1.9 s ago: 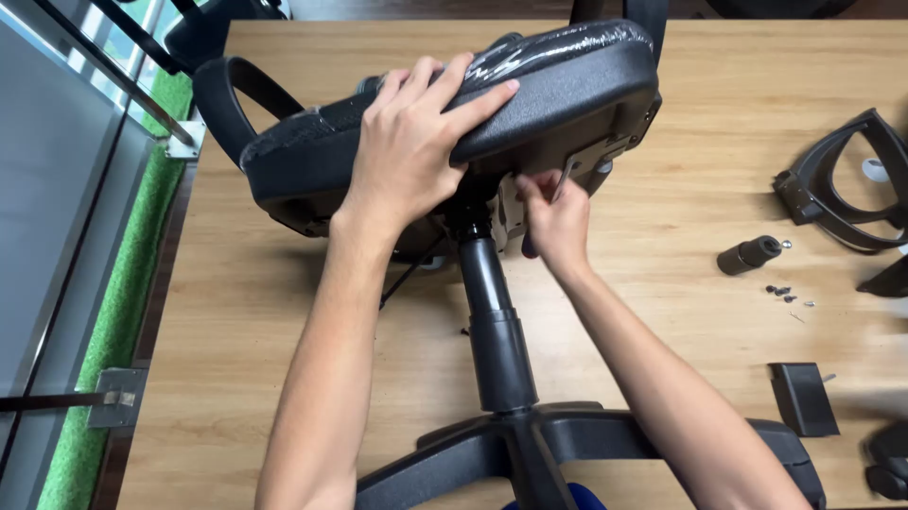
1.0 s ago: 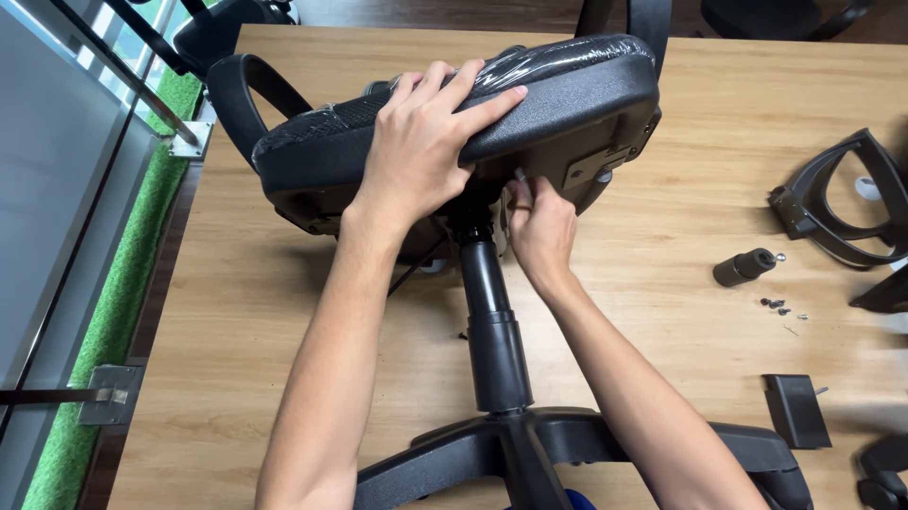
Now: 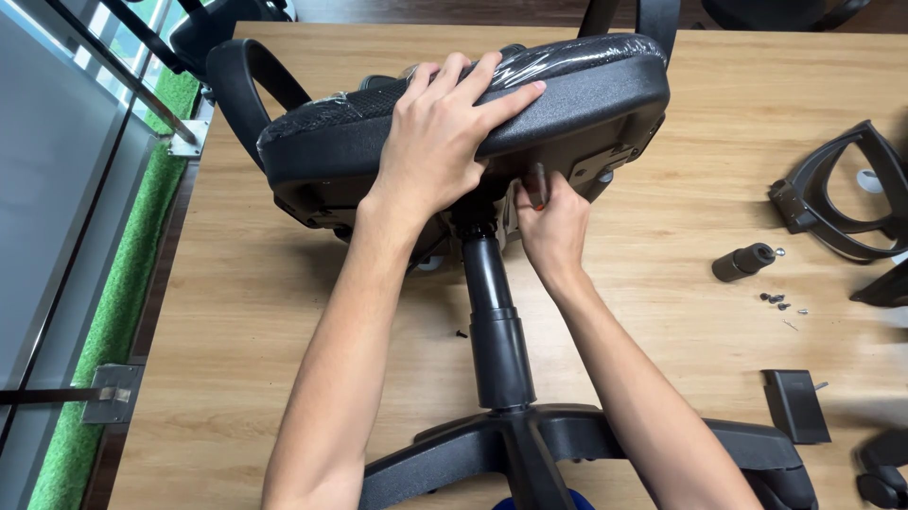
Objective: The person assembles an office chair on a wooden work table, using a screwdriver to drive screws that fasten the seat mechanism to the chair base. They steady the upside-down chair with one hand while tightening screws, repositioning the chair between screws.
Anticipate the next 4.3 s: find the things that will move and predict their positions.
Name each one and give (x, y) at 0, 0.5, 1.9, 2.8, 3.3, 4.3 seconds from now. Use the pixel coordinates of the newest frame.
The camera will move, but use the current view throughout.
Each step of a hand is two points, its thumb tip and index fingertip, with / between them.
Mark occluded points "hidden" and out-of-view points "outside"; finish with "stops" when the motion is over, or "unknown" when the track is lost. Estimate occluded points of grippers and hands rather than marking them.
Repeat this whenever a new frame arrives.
orange and blue screwdriver: (542, 213) (552, 211) (543, 213) (546, 218) (551, 216) (551, 251)
left hand: (475, 141)/(542, 80) (472, 143)/(538, 79) (462, 145)/(523, 76) (467, 147)/(525, 78) (463, 148)/(522, 78) (448, 155)/(505, 86)
right hand: (519, 182)/(535, 184) (529, 178)/(531, 180) (524, 177)/(521, 185) (531, 173)/(520, 179) (532, 203)/(546, 189) (546, 261)/(556, 243)

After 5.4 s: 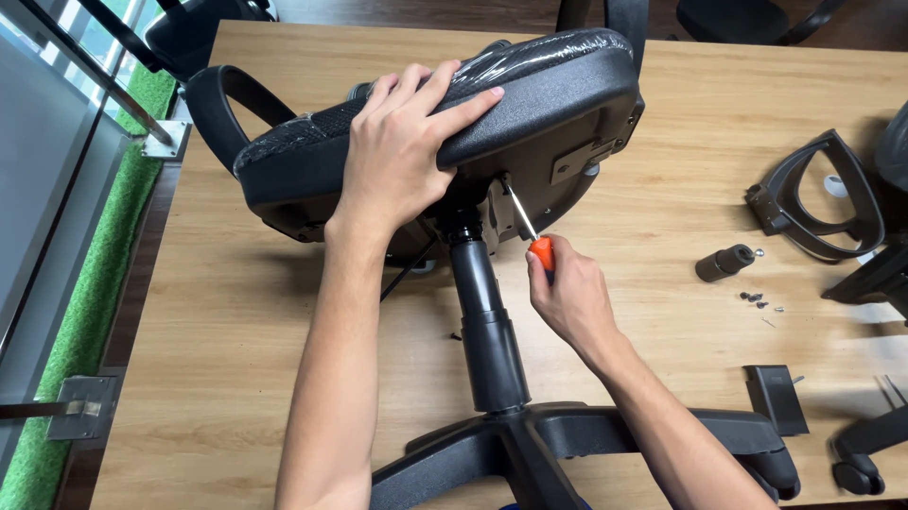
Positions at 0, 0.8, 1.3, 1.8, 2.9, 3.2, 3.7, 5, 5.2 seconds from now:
black office chair: (463, 232) (461, 233) (459, 230) (470, 229) (452, 253) stops
orange and blue screwdriver: (539, 249) (531, 216) (594, 205) (623, 224) (749, 298) (747, 339) (694, 359) (592, 338) (581, 334)
small black screw: (505, 181) (574, 261) (616, 309) stops
left hand: (449, 154)/(501, 88) (448, 154)/(505, 93) (453, 156)/(508, 87) (477, 161)/(539, 101) (786, 286)/(755, 270) (811, 360)/(800, 344) (795, 422)/(787, 409) (558, 338)/(524, 332) (533, 327)/(490, 345)
right hand: (531, 254)/(543, 245) (513, 221)/(516, 207) (568, 198)/(575, 213) (595, 220)/(598, 230) (722, 305)/(713, 299) (722, 333)/(721, 332) (677, 364)/(674, 364) (587, 341)/(581, 333) (575, 338)/(570, 331)

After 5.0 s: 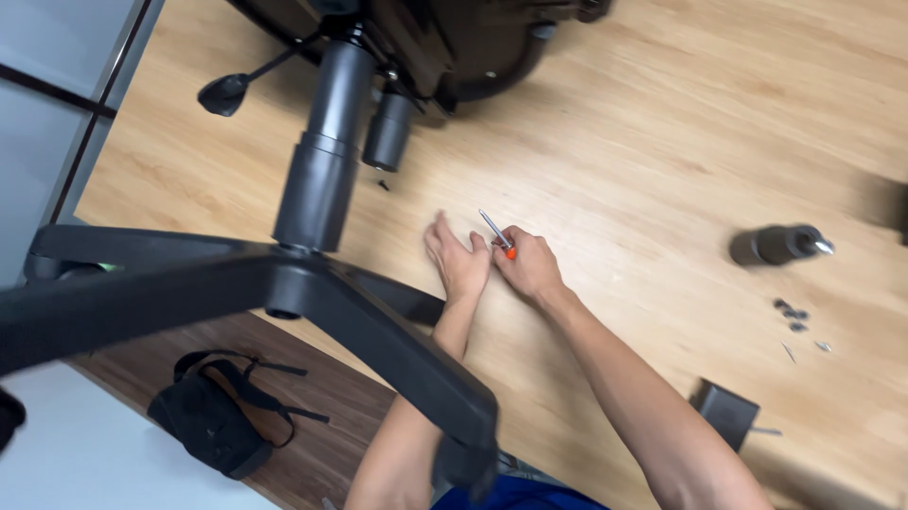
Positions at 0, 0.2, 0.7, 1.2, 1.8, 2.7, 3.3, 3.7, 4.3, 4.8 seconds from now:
black office chair: (345, 64) (345, 64) (345, 64) (345, 64) (362, 117) (375, 115) (363, 112) (359, 123) (346, 25) (325, 10)
orange and blue screwdriver: (509, 251) (501, 241) (515, 226) (595, 254) (521, 306) (401, 390) (380, 413) (365, 388) (373, 344) (371, 321)
small black screw: (383, 186) (383, 186) (436, 189) (571, 229) (535, 233) stops
left hand: (475, 235)/(438, 211) (457, 211)/(399, 209) (472, 214)/(435, 188) (569, 273)/(570, 233) (488, 349)/(490, 343) (414, 359)/(433, 333) (333, 313)/(338, 289) (267, 297)/(285, 281) (265, 240)/(268, 250) (251, 222)/(225, 195)
right hand: (496, 249)/(502, 240) (487, 241)/(493, 234) (499, 224)/(503, 220) (581, 247)/(588, 239) (516, 334)/(522, 315) (384, 374)/(414, 371) (369, 350)/(394, 358) (347, 352)/(369, 368) (348, 324)/(371, 336) (345, 303)/(369, 319)

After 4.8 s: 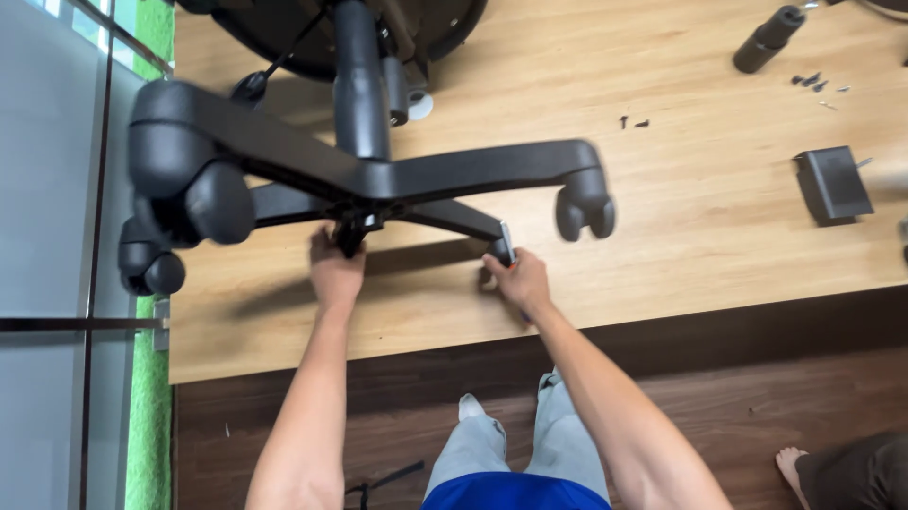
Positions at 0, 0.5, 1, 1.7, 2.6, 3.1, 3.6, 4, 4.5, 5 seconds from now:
black office chair: (356, 35) (354, 39) (386, 30) (384, 25) (390, 41) (398, 15) (389, 18) (374, 11) (376, 4) (365, 4)
orange and blue screwdriver: (512, 262) (524, 260) (552, 248) (587, 227) (600, 123) outside (486, 1) (491, 20) outside outside
small black screw: (643, 123) (643, 123) (643, 123) (643, 123) (590, 124) hidden hidden hidden hidden hidden
left hand: (361, 239)/(329, 225) (375, 256)/(362, 250) (420, 258)/(406, 241) (414, 264)/(405, 250) (397, 265)/(388, 238) (341, 169)/(349, 170) outside outside outside outside
right hand: (484, 257)/(505, 267) (500, 259)/(517, 267) (525, 250)/(544, 254) (531, 228)/(540, 221) (586, 117)/(594, 126) outside outside/(467, 1) (468, 6)/(469, 16) outside outside

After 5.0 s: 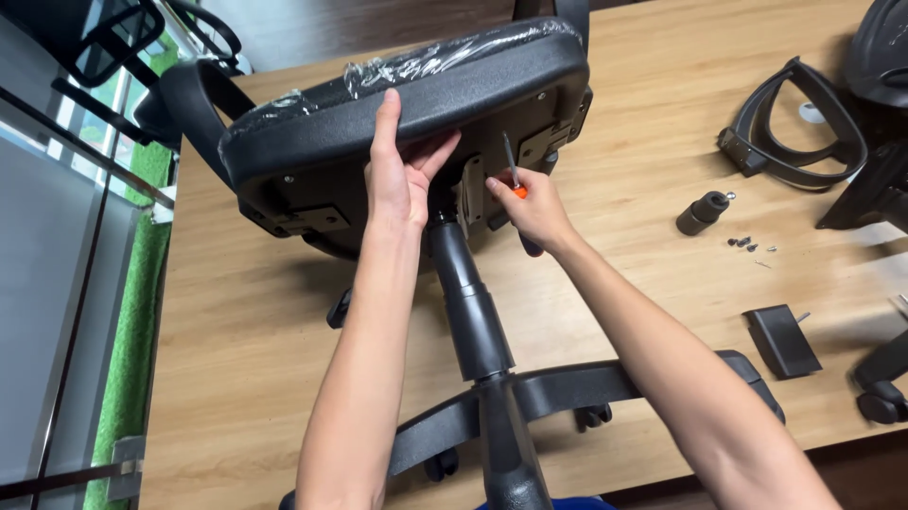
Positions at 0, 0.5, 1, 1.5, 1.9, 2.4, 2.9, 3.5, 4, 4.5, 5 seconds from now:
orange and blue screwdriver: (519, 191) (508, 178) (505, 177) (502, 175) (501, 177) (500, 180) (506, 179) (501, 185) (508, 208) (515, 218) (508, 220)
right hand: (489, 182)/(490, 185) (480, 167)/(482, 171) (486, 157)/(487, 160) (475, 155)/(481, 161) (478, 160)/(485, 160) (480, 162)/(485, 159) (486, 168)/(485, 161) (476, 166)/(484, 160) (498, 174)/(491, 185) (502, 226)/(513, 206) (497, 225)/(509, 213)

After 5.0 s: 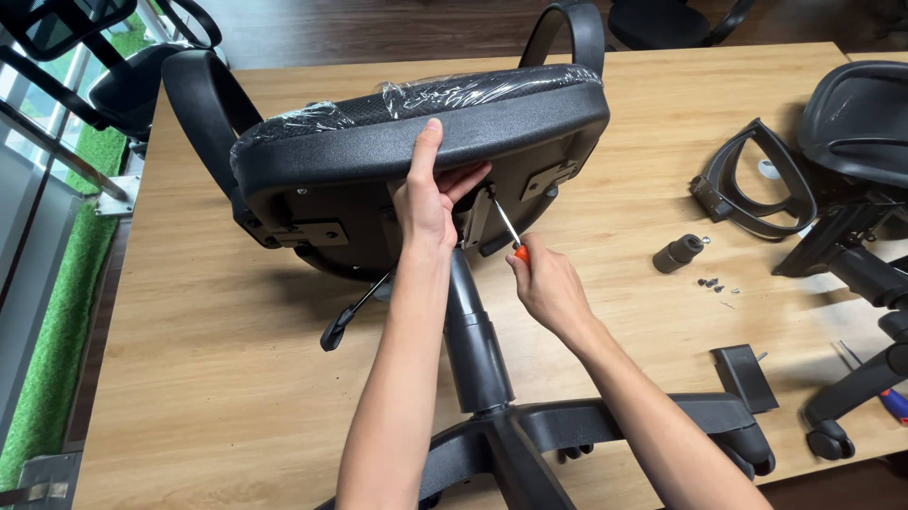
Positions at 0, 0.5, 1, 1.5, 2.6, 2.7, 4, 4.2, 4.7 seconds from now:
right hand: (510, 256)/(521, 245) (507, 244)/(523, 244) (504, 253)/(536, 244) (507, 246)/(516, 251) (524, 276)/(535, 262) (532, 267)/(537, 255) (533, 279)/(545, 270) (537, 271)/(539, 269) (534, 275)/(552, 263)

